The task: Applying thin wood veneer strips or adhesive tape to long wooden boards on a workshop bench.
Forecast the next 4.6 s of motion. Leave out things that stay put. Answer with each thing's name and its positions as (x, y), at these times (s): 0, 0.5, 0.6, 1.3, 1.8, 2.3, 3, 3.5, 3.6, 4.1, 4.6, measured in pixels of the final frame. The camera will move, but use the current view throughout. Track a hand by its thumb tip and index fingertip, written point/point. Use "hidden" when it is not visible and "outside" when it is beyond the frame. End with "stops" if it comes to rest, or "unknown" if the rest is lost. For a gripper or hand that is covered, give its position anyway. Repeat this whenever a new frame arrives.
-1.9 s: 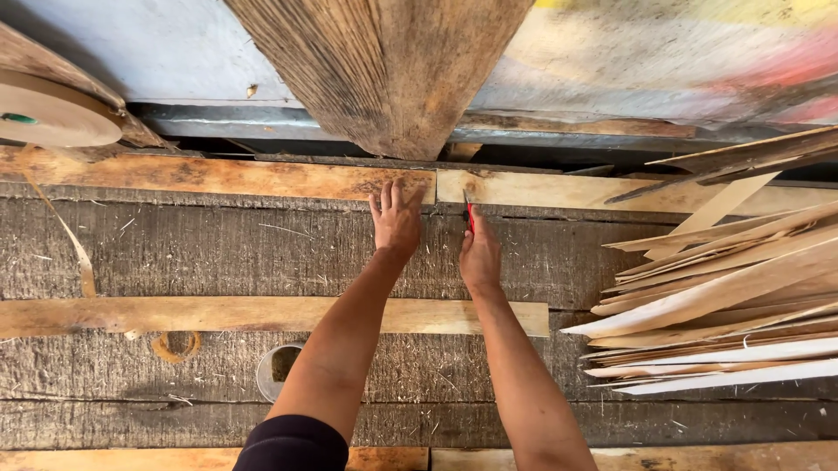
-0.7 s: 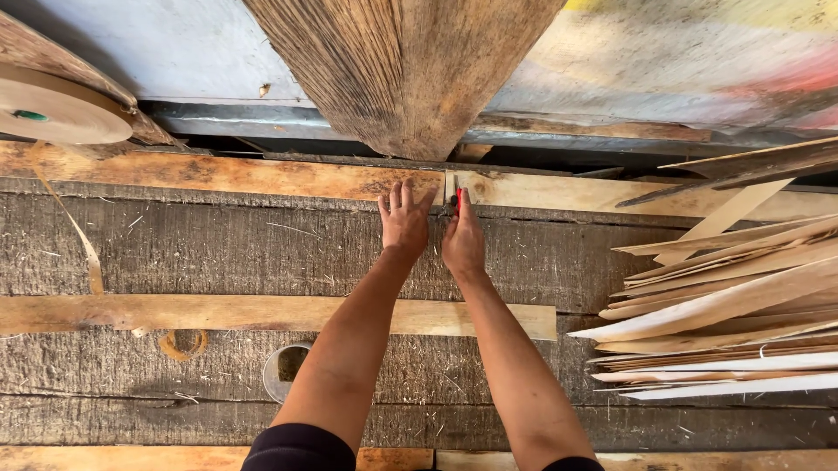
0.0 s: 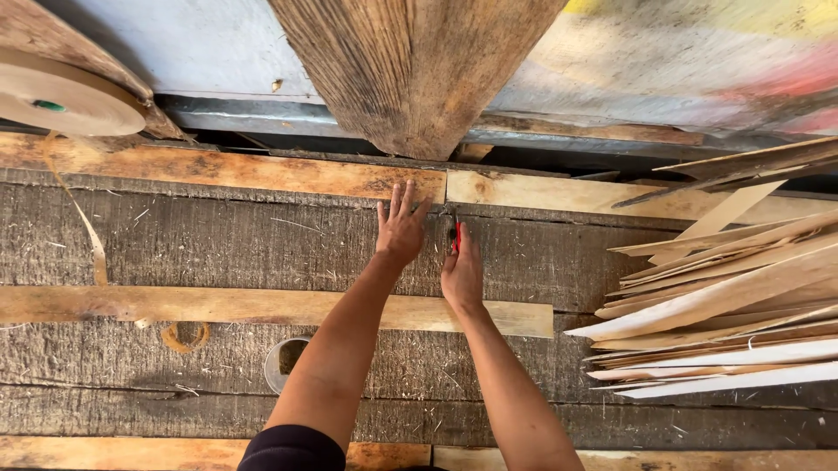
red utility knife: (456, 237) (449, 246) (448, 246) (446, 250) (424, 269) stops
orange veneer strip with dark spots: (223, 169) (223, 169) (223, 169) (223, 169) (223, 169) (198, 210) (239, 246) (229, 255) (225, 255) (215, 234) (168, 218)
left hand: (415, 224)/(431, 192) (413, 240)/(419, 204) (409, 241)/(420, 204) (419, 243)/(414, 208) (400, 247)/(396, 224) (373, 264)/(358, 249) (343, 272)/(350, 270) (351, 280)/(353, 281) (354, 280)/(356, 282) (314, 257)/(319, 260) (278, 241)/(284, 240)
right hand: (455, 256)/(468, 224) (452, 262)/(460, 229) (452, 262)/(460, 229) (447, 259)/(457, 236) (439, 194)/(456, 179) (493, 247)/(490, 240) (538, 303)/(528, 297) (529, 310)/(542, 295) (488, 303)/(497, 291) (395, 301)/(406, 264) (361, 282)/(367, 251)

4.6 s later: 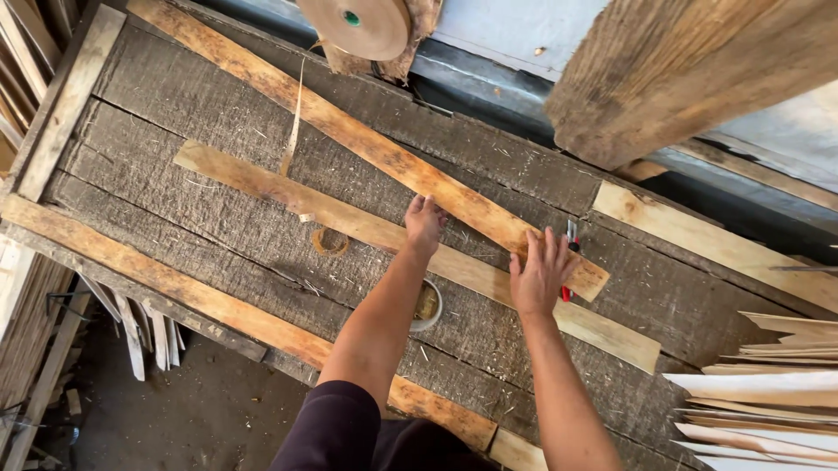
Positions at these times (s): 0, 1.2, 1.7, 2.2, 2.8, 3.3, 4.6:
orange veneer strip with dark spots: (364, 141) (348, 83) (361, 77) (352, 76) (373, 77) (367, 79) (366, 80)
left hand: (431, 195)/(436, 196) (429, 158)/(420, 160) (465, 180)/(442, 148) (460, 175)/(438, 145) (467, 179)/(441, 143) (473, 172)/(437, 142) (459, 174)/(448, 146)
right hand: (512, 256)/(531, 231) (495, 189)/(507, 162) (500, 186)/(508, 159) (497, 182)/(505, 158) (509, 204)/(527, 179) (503, 207)/(524, 180) (517, 204)/(533, 175)

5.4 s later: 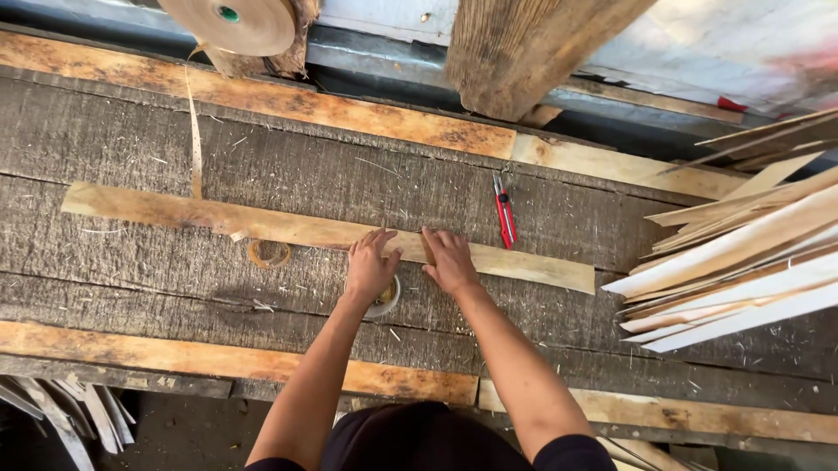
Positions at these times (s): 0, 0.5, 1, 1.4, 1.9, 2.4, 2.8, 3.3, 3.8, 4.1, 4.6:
pale tan veneer strip: (327, 234) (304, 229) (348, 259) (400, 304) (529, 353) (559, 370) (625, 368) (645, 375) (694, 381) (709, 382) (775, 394)
left hand: (398, 250)/(392, 231) (396, 272)/(393, 217) (426, 305)/(438, 263) (479, 344)/(490, 301) (569, 387)/(588, 341) (593, 391)/(608, 353) (550, 383)/(563, 335) (556, 369)/(569, 339) (534, 373)/(551, 332) (528, 357)/(546, 332) (575, 382)/(578, 345)
right hand: (422, 268)/(427, 225) (436, 288)/(442, 248) (479, 320)/(488, 283) (522, 356)/(539, 315) (613, 392)/(629, 355) (626, 397)/(645, 358) (657, 392)/(671, 358) (604, 389)/(616, 354) (629, 385)/(639, 355) (610, 386)/(625, 350) (627, 382)/(640, 344)

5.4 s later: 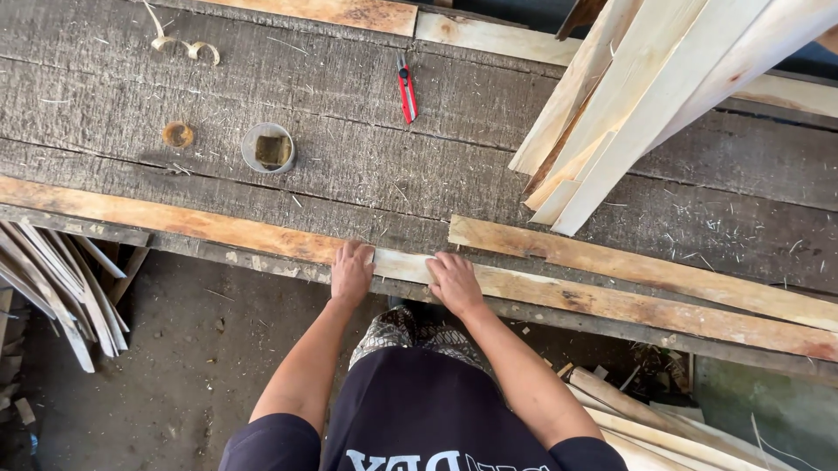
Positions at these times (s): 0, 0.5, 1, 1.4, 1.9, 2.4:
left hand: (372, 264)/(370, 248) (375, 271)/(373, 247) (376, 270)/(372, 248) (374, 264)/(373, 250) (369, 257)/(367, 241) (316, 246)/(311, 217)
right hand: (430, 288)/(429, 261) (426, 289)/(430, 261) (423, 273)/(435, 247) (416, 270)/(437, 245) (409, 262)/(433, 261) (390, 251)/(427, 252)

